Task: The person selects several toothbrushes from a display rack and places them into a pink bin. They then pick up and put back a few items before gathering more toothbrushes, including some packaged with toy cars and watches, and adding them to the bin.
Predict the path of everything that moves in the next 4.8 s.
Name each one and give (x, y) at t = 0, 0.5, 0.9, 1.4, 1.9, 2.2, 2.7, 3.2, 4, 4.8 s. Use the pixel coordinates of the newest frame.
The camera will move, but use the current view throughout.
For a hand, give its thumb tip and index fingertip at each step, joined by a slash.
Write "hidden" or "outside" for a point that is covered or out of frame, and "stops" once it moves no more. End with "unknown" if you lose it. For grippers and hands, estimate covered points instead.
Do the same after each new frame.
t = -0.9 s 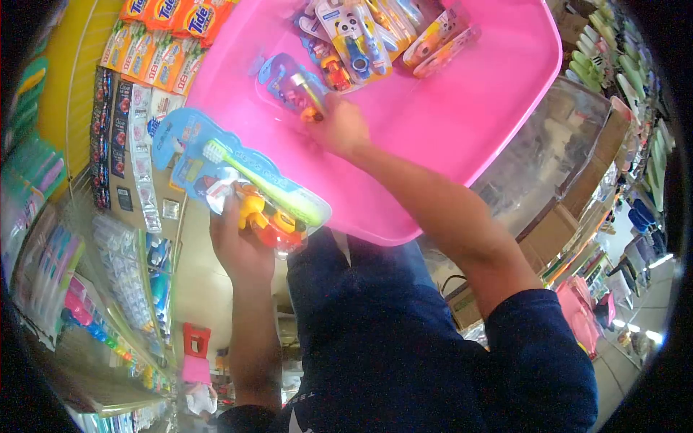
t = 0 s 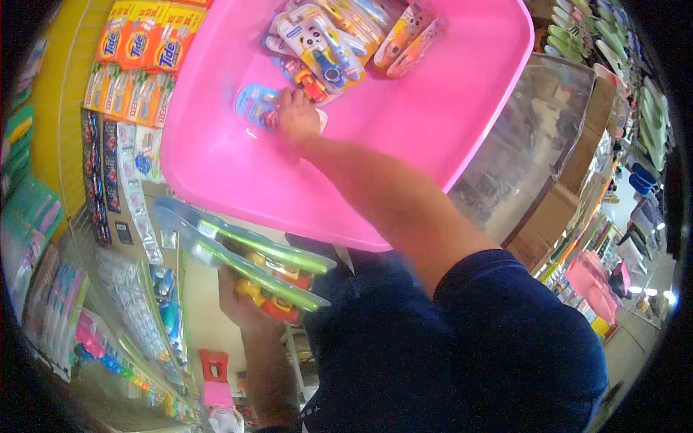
orange toothbrush pack with toy car: (276, 110) (295, 86) (417, 278) hidden hidden hidden hidden hidden hidden hidden
green toothbrush pack with toy car: (240, 271) (242, 275) (259, 387) outside outside outside outside outside hidden hidden
green toothbrush pack with toy car: (251, 239) (256, 244) (268, 363) hidden hidden hidden hidden hidden outside outside
left hand: (217, 268)/(234, 239) (211, 282)/(235, 250) (230, 396)/(242, 366) outside (167, 415)/(161, 411) (172, 431)/(162, 419) outside outside outside outside
right hand: (277, 118)/(289, 97) (309, 109)/(316, 105) (418, 342)/(382, 281) outside unknown

